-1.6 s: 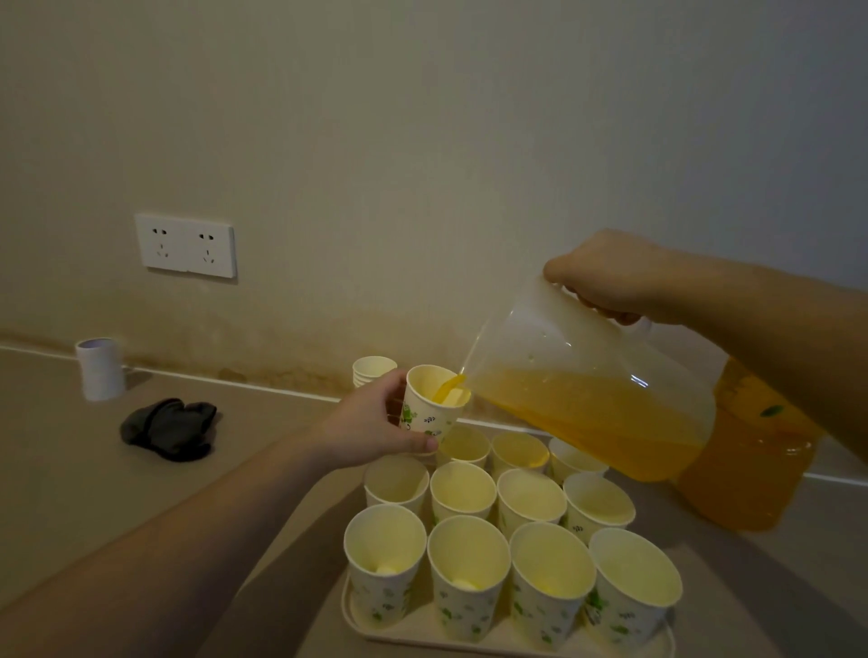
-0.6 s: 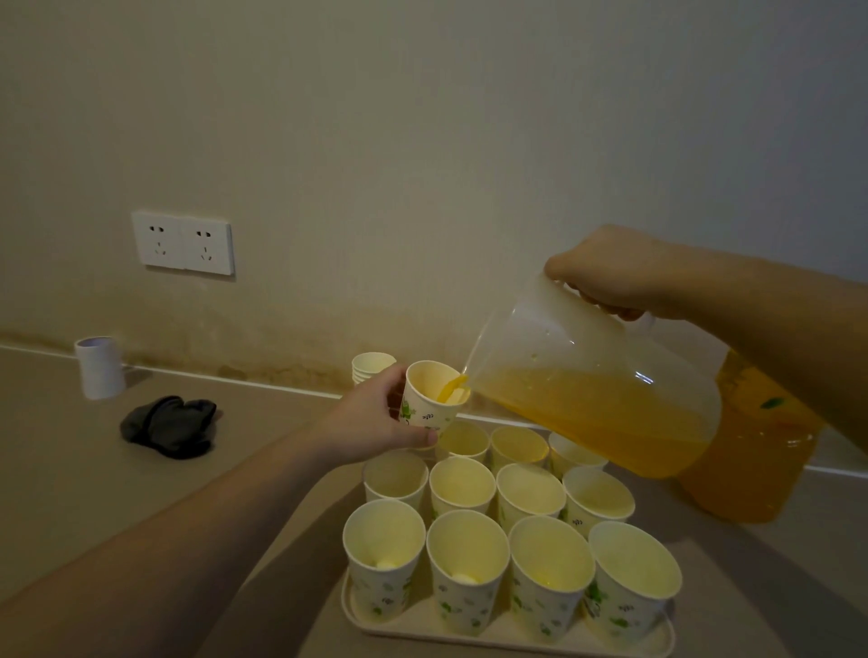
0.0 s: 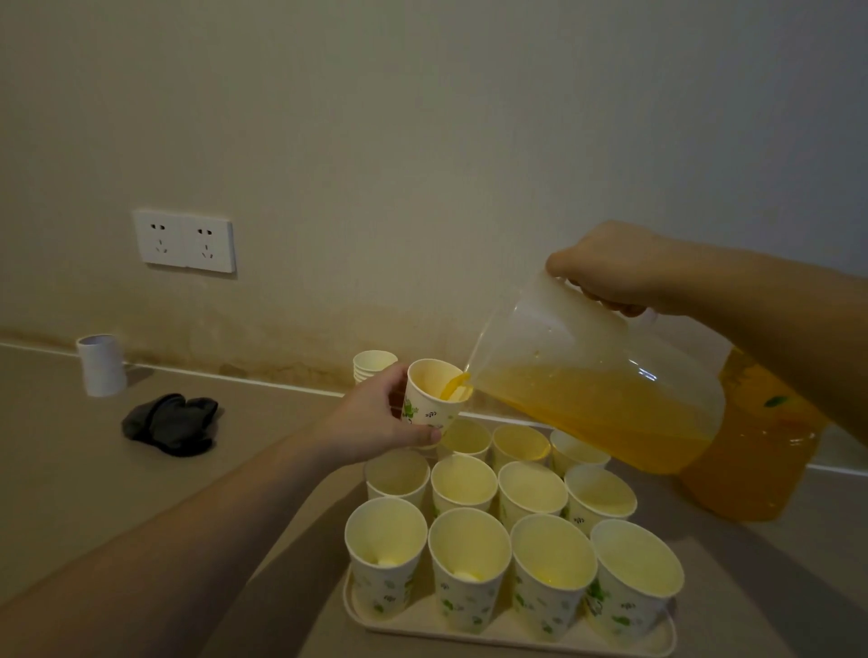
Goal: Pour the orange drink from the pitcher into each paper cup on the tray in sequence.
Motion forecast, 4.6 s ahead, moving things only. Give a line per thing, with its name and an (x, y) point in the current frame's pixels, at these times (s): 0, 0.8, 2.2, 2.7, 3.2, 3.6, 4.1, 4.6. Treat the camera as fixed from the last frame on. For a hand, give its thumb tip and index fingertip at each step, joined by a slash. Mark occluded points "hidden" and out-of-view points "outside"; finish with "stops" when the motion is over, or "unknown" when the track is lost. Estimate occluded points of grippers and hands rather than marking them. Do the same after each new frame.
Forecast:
clear plastic pitcher: (597, 373) (594, 372) (590, 372) (590, 371) (577, 365) (572, 361) (571, 371) (583, 375)
paper cup with green print: (435, 396) (434, 396) (436, 401) (435, 396) (423, 385) (394, 401) (391, 423) (400, 432)
left hand: (441, 439)/(433, 379) (442, 439)/(433, 377) (444, 437)/(436, 380) (444, 433)/(434, 376) (432, 417)/(422, 362) (404, 432)/(399, 380) (402, 458)/(405, 404) (401, 473)/(414, 422)
right hand: (557, 274)/(579, 288) (553, 274)/(575, 285) (549, 273)/(571, 286) (552, 272)/(572, 284) (574, 264)/(595, 272) (577, 263)/(605, 268) (589, 271)/(623, 271) (610, 275)/(646, 278)

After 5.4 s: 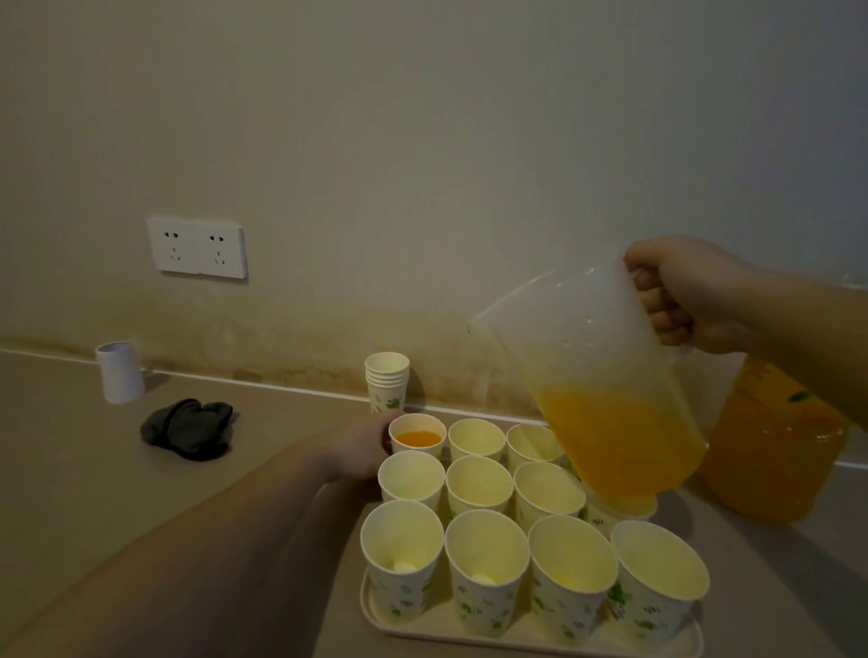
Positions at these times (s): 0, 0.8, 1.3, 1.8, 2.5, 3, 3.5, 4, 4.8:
clear plastic pitcher: (597, 377) (627, 366) (650, 376) (648, 381) (646, 382) (650, 379) (639, 379) (641, 387) (651, 379)
paper cup with green print: (477, 438) (477, 438) (477, 438) (477, 438) (480, 439) (468, 398) (481, 403) (482, 401) (490, 406)
left hand: (426, 477)/(430, 428) (413, 418)/(430, 379) (467, 468)/(501, 401) (483, 450)/(503, 406) (479, 469)/(499, 404) (478, 408)/(479, 339) (501, 413)/(484, 360) (502, 414)/(488, 355) (508, 424)/(503, 365)
right hand: (624, 271)/(667, 272) (662, 259)/(712, 264) (682, 269)/(727, 276) (676, 278)/(722, 282) (674, 281)/(719, 285) (670, 277)/(710, 285) (635, 276)/(666, 286) (625, 286)/(653, 296) (611, 283)/(641, 295)

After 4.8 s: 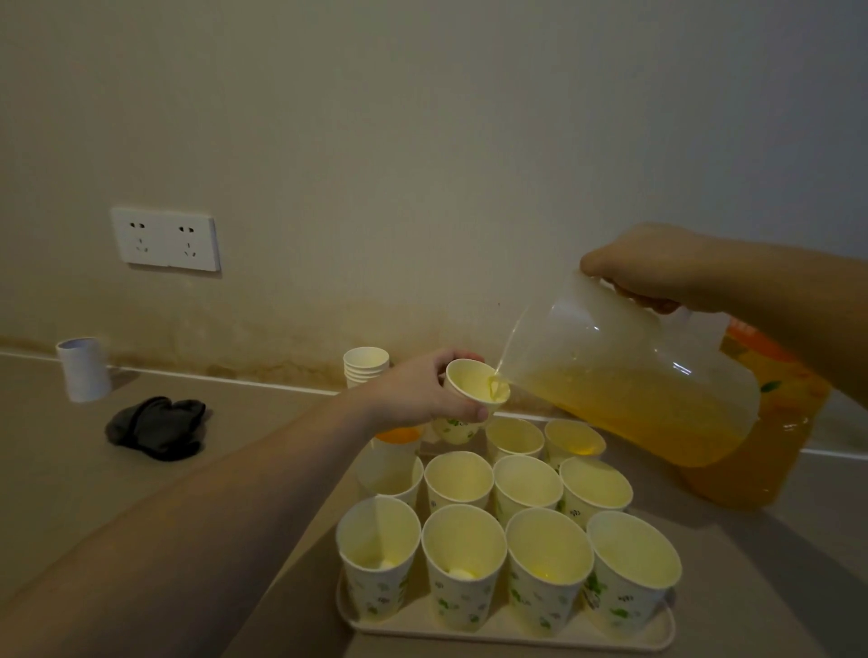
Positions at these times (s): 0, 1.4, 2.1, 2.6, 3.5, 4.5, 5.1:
clear plastic pitcher: (625, 370) (628, 369) (637, 368) (638, 369) (640, 374) stops

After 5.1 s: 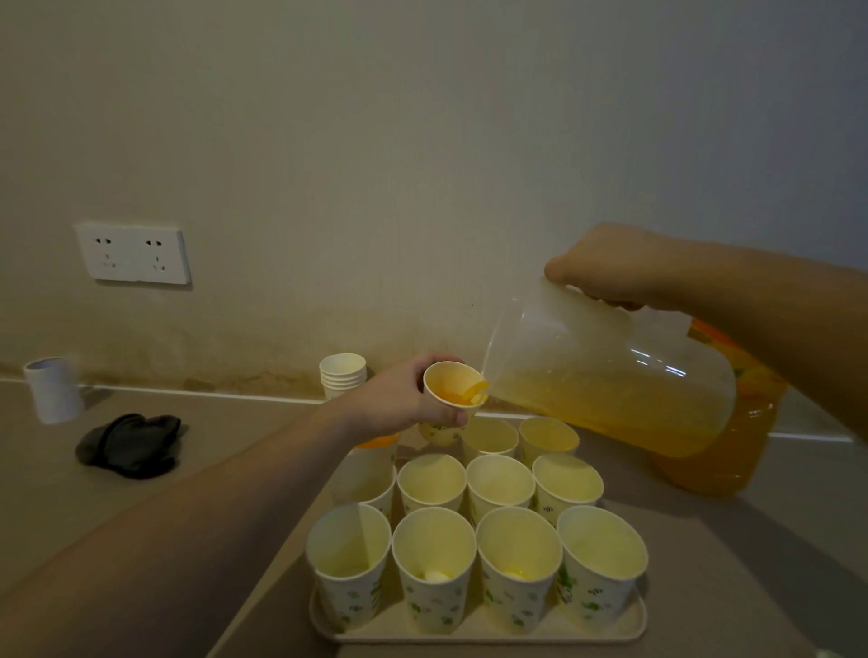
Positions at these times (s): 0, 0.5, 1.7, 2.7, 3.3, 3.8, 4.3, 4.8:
clear plastic pitcher: (608, 369) (604, 368) (599, 369) (582, 372) (585, 375) (582, 378) (583, 380) (597, 380)
paper cup with green print: (449, 400) (448, 400) (446, 402) (432, 400) (429, 416) (435, 431) stops
left hand: (467, 420)/(463, 361) (466, 421)/(462, 361) (465, 416)/(457, 361) (449, 398)/(435, 359) (449, 423)/(436, 371) (446, 447)/(445, 393) (437, 463)/(447, 398) (430, 470)/(446, 407)
right hand: (556, 276)/(584, 289) (552, 276)/(582, 291) (560, 275)/(585, 285) (583, 273)/(613, 277) (589, 278)/(616, 282) (585, 281)/(612, 285) (586, 283)/(610, 289) (601, 280)/(631, 282)

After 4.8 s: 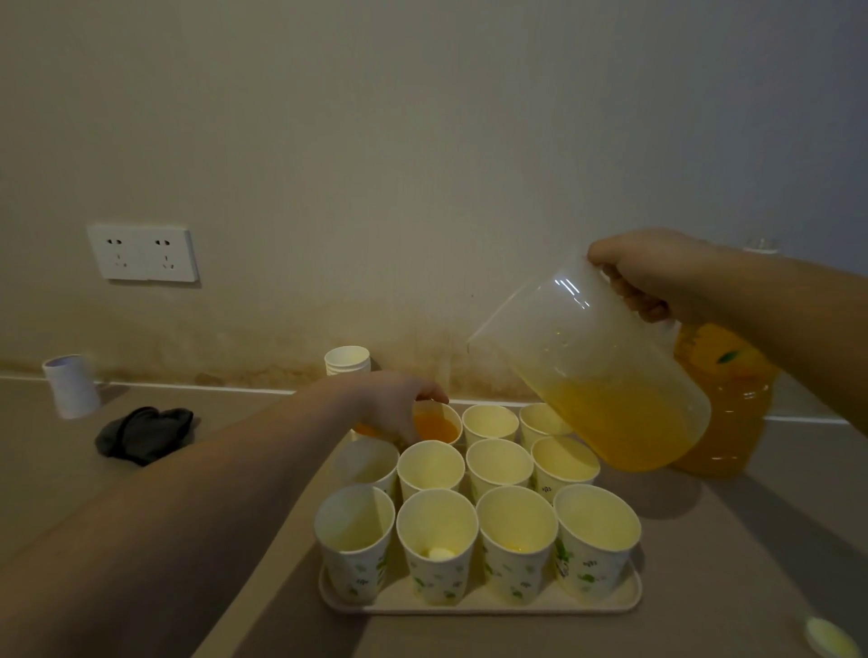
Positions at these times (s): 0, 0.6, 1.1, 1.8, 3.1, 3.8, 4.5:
clear plastic pitcher: (591, 364) (585, 368) (590, 369) (598, 370) (631, 387) (632, 376) (639, 367)
paper cup with green print: (490, 423) (490, 423) (490, 423) (490, 423) (489, 403) (484, 390) (487, 387)
left hand: (432, 455)/(447, 396) (426, 443)/(444, 389) (426, 447)/(446, 391) (425, 409)/(453, 366) (486, 415)/(496, 350) (495, 395)/(486, 332) (498, 395)/(494, 349)
right hand: (594, 267)/(622, 267) (586, 276)/(611, 277) (590, 273)/(613, 276) (599, 274)/(623, 277) (626, 291)/(650, 299) (609, 279)/(634, 293) (610, 271)/(637, 283)

